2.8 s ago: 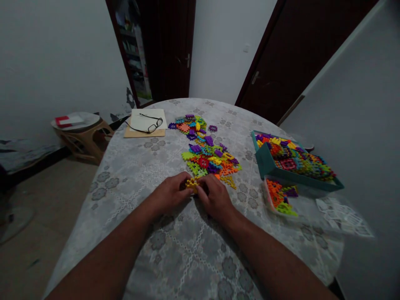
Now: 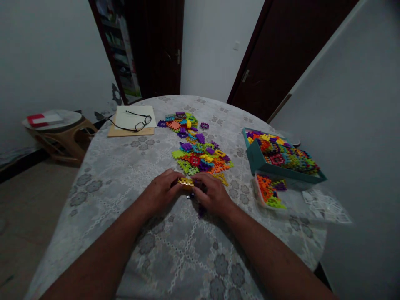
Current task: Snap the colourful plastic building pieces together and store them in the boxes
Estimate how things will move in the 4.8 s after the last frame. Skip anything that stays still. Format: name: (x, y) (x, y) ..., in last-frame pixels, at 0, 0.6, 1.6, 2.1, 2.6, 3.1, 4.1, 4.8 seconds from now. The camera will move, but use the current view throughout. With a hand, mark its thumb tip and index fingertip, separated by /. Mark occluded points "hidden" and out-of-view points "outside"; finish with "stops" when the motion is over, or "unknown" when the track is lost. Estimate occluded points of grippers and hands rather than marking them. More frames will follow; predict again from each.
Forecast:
stack of yellow building pieces: (185, 183) (188, 184) (189, 185) (188, 186) (189, 186) (189, 185) (192, 183) (273, 152)
left hand: (183, 183)/(186, 182) (184, 183)/(189, 183) (183, 186)/(190, 179) (184, 187)/(190, 180) (184, 187)/(191, 180) (184, 187)/(191, 179) (190, 188)/(190, 177) (187, 187)/(187, 181)
right hand: (195, 186)/(190, 177) (215, 168)/(212, 166) (203, 178)/(197, 176) (210, 171)/(208, 171) (210, 171)/(209, 170) (203, 179)/(198, 178) (192, 190)/(191, 178) (278, 152)/(278, 154)

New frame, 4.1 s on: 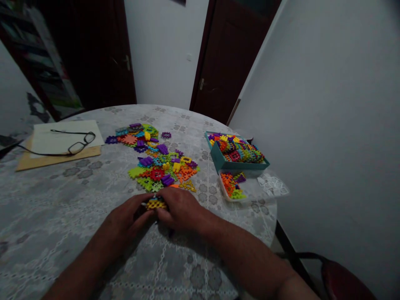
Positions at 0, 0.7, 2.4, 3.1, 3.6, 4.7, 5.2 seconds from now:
stack of yellow building pieces: (156, 204) (232, 152) hidden (230, 156) stops
purple and orange connector pieces: hidden (172, 189) (172, 189) (171, 191) (169, 192) (147, 201) (140, 200)
left hand: (155, 210)/(154, 197) (152, 209)/(152, 202) (152, 216)/(157, 210) (148, 214)/(155, 205) (149, 212)/(154, 200) (152, 206)/(156, 196) (150, 204)/(147, 197)
right hand: (157, 211)/(155, 199) (235, 151)/(236, 153) unknown

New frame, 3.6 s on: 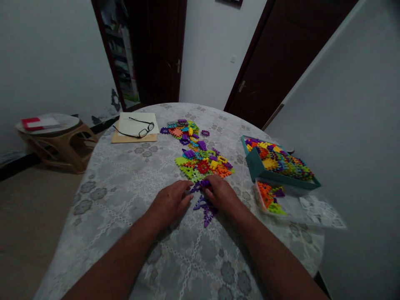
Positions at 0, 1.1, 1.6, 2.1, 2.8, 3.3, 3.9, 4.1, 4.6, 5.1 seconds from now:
purple and orange connector pieces: (205, 183) (191, 186) (186, 183) (188, 185) (190, 184) (183, 182) (181, 180) (183, 180) (184, 180) (209, 185)
yellow connector piece: hidden hidden hidden hidden hidden hidden (210, 182) (211, 202) (212, 193) (218, 187)
left hand: (190, 195)/(194, 186) (196, 191)/(198, 183) (194, 188)/(189, 182) (195, 191)/(193, 185) (196, 190)/(194, 180) (191, 186)/(189, 184) (190, 184)/(186, 183) (190, 184)/(186, 182) (193, 184)/(184, 180) (215, 191)/(210, 183)
right hand: (206, 188)/(203, 184) (191, 196)/(193, 174) (213, 173)/(209, 169) (206, 178)/(204, 173) (197, 188)/(191, 180) (211, 163)/(204, 156) (213, 186)/(206, 180) (214, 200)/(207, 196) (210, 197)/(206, 189) (223, 181)/(217, 181)

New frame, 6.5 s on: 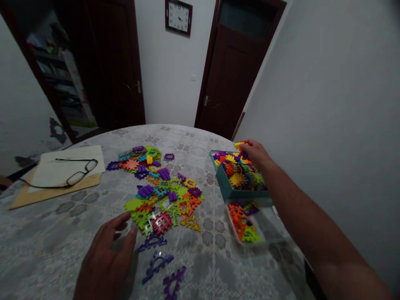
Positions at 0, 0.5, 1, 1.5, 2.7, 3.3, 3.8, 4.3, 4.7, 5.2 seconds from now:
purple triangular piece: (174, 284) (174, 284) (174, 284) (176, 291) (164, 271) (156, 266) (158, 262) (165, 269) (170, 260) (168, 266)
purple triangular piece: (157, 265) (157, 265) (157, 265) (157, 265) (162, 272) hidden hidden hidden hidden hidden
purple triangular piece: (152, 242) (152, 242) (152, 242) (152, 242) (152, 242) (152, 242) (157, 251) (165, 264) hidden hidden
right hand: (238, 148)/(238, 146) (230, 149)/(233, 150) (239, 149)/(237, 147) (182, 288)/(173, 269) (167, 275)/(172, 276) (167, 266)/(165, 263) (170, 255)/(165, 253) (180, 262)/(169, 254) (182, 263)/(171, 264) (195, 227)/(197, 224)

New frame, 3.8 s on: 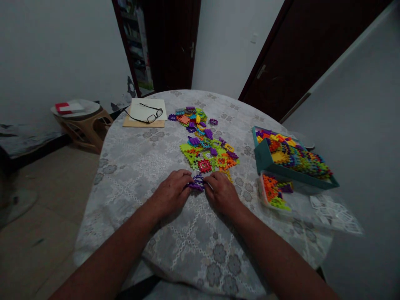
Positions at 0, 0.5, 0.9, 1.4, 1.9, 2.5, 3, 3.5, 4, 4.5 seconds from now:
purple triangular piece: (197, 186) (202, 191) (206, 188) (205, 190) (206, 189) (206, 190) (204, 190) (205, 192) stops
purple triangular piece: (198, 178) (203, 187) hidden hidden hidden hidden hidden hidden hidden hidden
yellow triangular piece: (227, 175) (227, 175) (227, 175) (225, 174) (209, 182) (206, 184) (205, 184) (207, 185) hidden hidden
lime green triangular piece: hidden hidden hidden hidden hidden hidden (213, 165) (215, 167) (215, 185) (214, 185)
left hand: (190, 187)/(195, 186) (197, 190)/(200, 191) (199, 189)/(205, 183) (198, 191)/(203, 190) (199, 191)/(203, 188) (200, 190)/(204, 186) (200, 191)/(204, 186) (202, 192)/(203, 188) (205, 195)/(204, 192) (205, 195)/(205, 192)
right hand: (205, 185)/(202, 183) (212, 192)/(206, 183) (214, 192)/(207, 189) (226, 178)/(228, 176) (216, 187)/(212, 187) (215, 188)/(204, 184) (213, 194)/(204, 186) (216, 176)/(213, 170) (220, 192)/(217, 183) (220, 189)/(215, 180)

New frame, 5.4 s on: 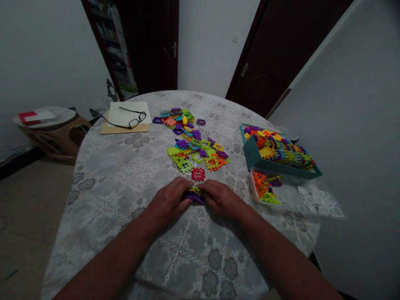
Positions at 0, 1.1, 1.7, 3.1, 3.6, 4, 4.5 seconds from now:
orange triangular piece: (213, 165) (213, 165) (210, 168) (196, 186) (198, 188) stops
orange triangular piece: (219, 161) (219, 161) (219, 161) (219, 161) (219, 168) (218, 178) (210, 180)
right hand: (204, 196)/(194, 192) (215, 177)/(210, 170) (213, 174)/(210, 169) (200, 189)/(190, 186) (223, 174)/(221, 169) (222, 178)/(222, 171) (213, 182)/(211, 182)

